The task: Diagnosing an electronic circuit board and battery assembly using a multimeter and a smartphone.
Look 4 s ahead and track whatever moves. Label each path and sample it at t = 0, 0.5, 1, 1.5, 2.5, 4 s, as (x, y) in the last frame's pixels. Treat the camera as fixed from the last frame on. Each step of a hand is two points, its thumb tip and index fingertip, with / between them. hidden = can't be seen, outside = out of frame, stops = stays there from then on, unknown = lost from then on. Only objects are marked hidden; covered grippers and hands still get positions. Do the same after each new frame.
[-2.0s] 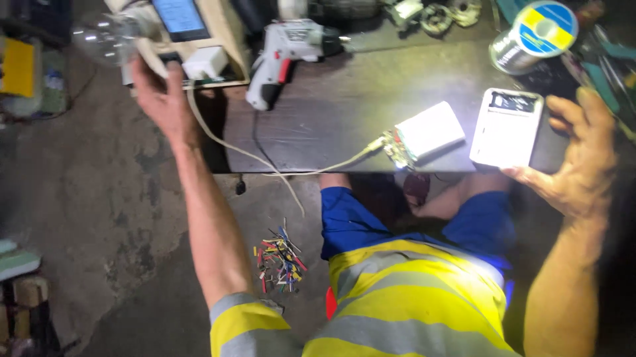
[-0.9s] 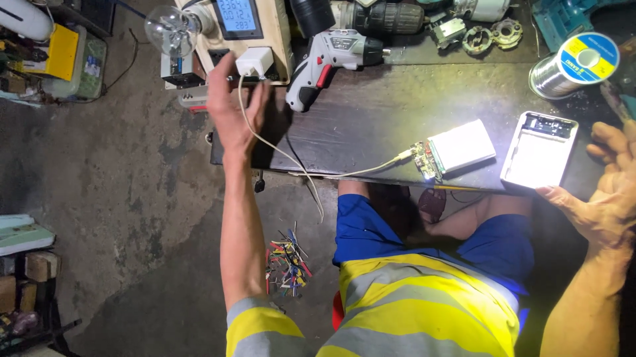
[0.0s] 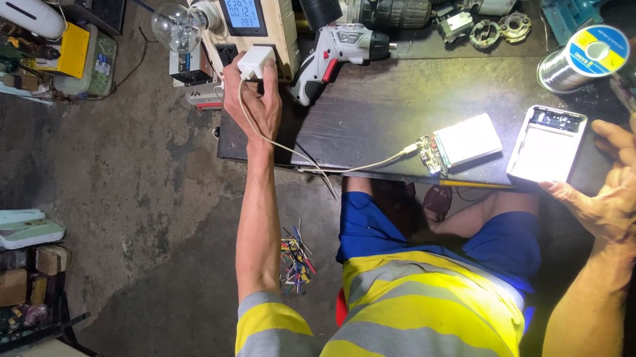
white USB charger: (256, 61) (230, 92) (254, 125) stops
white USB cable: (318, 170) (313, 171) (319, 180) (344, 175) (326, 171) (274, 174)
battery with circuit board: (460, 145) (460, 145) (460, 145) (460, 145) (455, 143) (447, 135)
left hand: (265, 63)/(246, 58) (238, 93)/(222, 82) (239, 144)/(247, 112) (319, 151)/(315, 138) (409, 156)/(405, 151) (250, 102)/(252, 106)
right hand: (545, 181)/(596, 126) (541, 188)/outside (532, 188)/(630, 121) (482, 169)/(523, 142) (420, 156)/(429, 152) (509, 181)/(541, 158)

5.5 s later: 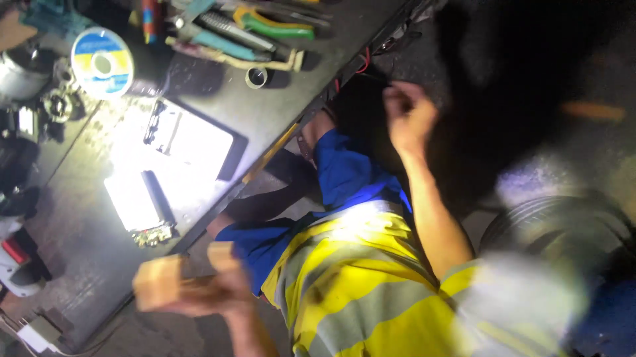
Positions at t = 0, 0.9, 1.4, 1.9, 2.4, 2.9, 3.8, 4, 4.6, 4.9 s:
red multimeter: hidden (346, 128) (298, 303) outside (73, 245) (24, 243) (24, 243) (31, 237) (5, 250) (5, 250)
test probe with red lead: hidden hidden hidden (309, 249) (406, 229) outside (230, 254) (148, 305) outside outside
test probe with black lead: hidden hidden hidden hidden hidden outside (256, 279) (181, 353) outside outside
left hand: (221, 230)/(177, 246) (335, 176)/(319, 157) (283, 257)/(286, 240) outside (69, 239)/(88, 259) (45, 345)/(34, 308) outside (86, 246)/(23, 243) outside outside
right hand: (392, 93)/(392, 82) (345, 152)/(370, 122) (320, 259)/(307, 229) (307, 252)/(294, 239) (401, 250)/(390, 238) outside (314, 234)/(283, 282) (243, 308)/outside unknown

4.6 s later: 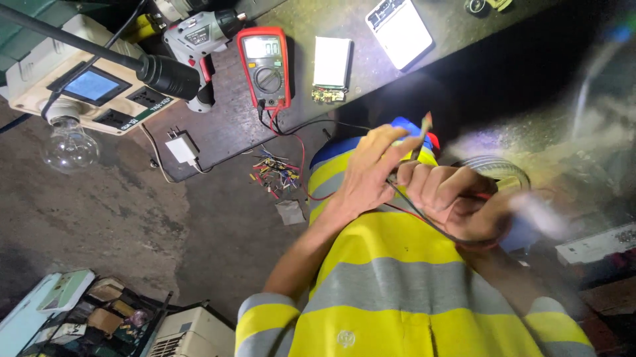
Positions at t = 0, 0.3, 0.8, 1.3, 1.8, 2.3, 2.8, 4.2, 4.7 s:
test probe with red lead: (421, 139) (390, 219) (419, 175) (443, 145) (447, 154) (440, 163) (414, 180) (296, 146) (299, 132)
test probe with black lead: (412, 182) (380, 194) (383, 182) (393, 148) (384, 137) (448, 78) (443, 94) (391, 109) (384, 105)
left hand: (400, 185)/(413, 153) (378, 194)/(396, 175) (377, 215)/(377, 178) (355, 184)/(353, 155) (358, 168)/(357, 150) (400, 174)/(409, 159) (401, 163)/(404, 127) (311, 125)/(302, 109) (314, 114)/(306, 99)
right hand: (514, 203)/(444, 202) (392, 200)/(380, 154) (393, 186)/(381, 163) (390, 147)/(387, 145) (391, 145)/(390, 136) (430, 146)/(427, 142) (396, 171)/(406, 144) (385, 107)/(386, 107) (374, 101)/(373, 91)

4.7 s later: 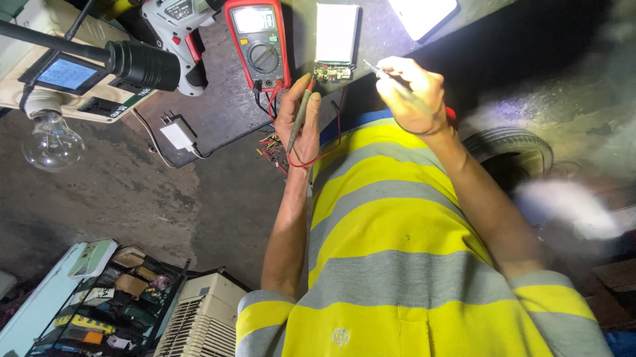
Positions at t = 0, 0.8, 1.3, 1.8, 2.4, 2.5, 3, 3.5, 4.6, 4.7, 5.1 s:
test probe with black lead: (395, 84) (387, 96) stops
right hand: (383, 80)/(382, 67) (367, 84)/(361, 75) stops

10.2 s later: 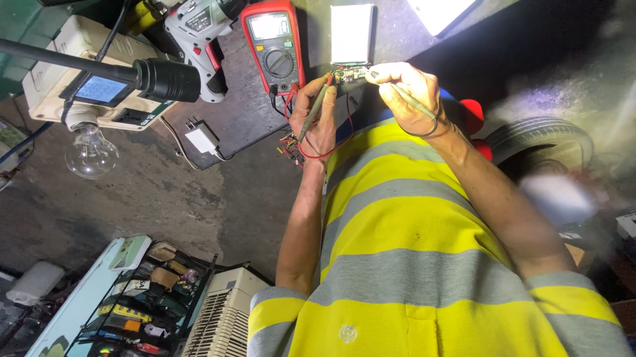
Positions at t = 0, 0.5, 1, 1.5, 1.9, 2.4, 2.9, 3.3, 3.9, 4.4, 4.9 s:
battery with circuit board: (351, 43) (351, 43) (351, 43) (351, 43) (351, 43) (352, 31) (368, 27) (373, 27) (371, 28) stops
test probe with red lead: (314, 108) (314, 108) (315, 108) (314, 110) (303, 127) (359, 64) (351, 51) (340, 61) (325, 118) (341, 117) (342, 116)
test probe with black lead: (404, 95) (405, 95) (406, 95) (407, 97) (434, 87) (447, 74) (451, 86) (448, 77) (436, 85) (402, 88) (399, 86)
left hand: (331, 91)/(325, 81) (330, 90)/(325, 78) (331, 88)/(324, 77) (330, 95)/(325, 82) (312, 106)/(314, 87) (379, 43)/(335, 27) (372, 27)/(351, 20) (358, 25)/(354, 31) (336, 95)/(322, 77) (353, 93)/(343, 63) (354, 91)/(347, 58)
right hand: (383, 84)/(376, 76) (384, 83)/(377, 76) (377, 78)/(378, 79) (386, 86)/(379, 77) (429, 71)/(411, 57) (424, 53)/(421, 56) (424, 76)/(431, 73) (433, 73)/(435, 53) (422, 74)/(411, 59) (383, 80)/(390, 75) (382, 79)/(388, 74)

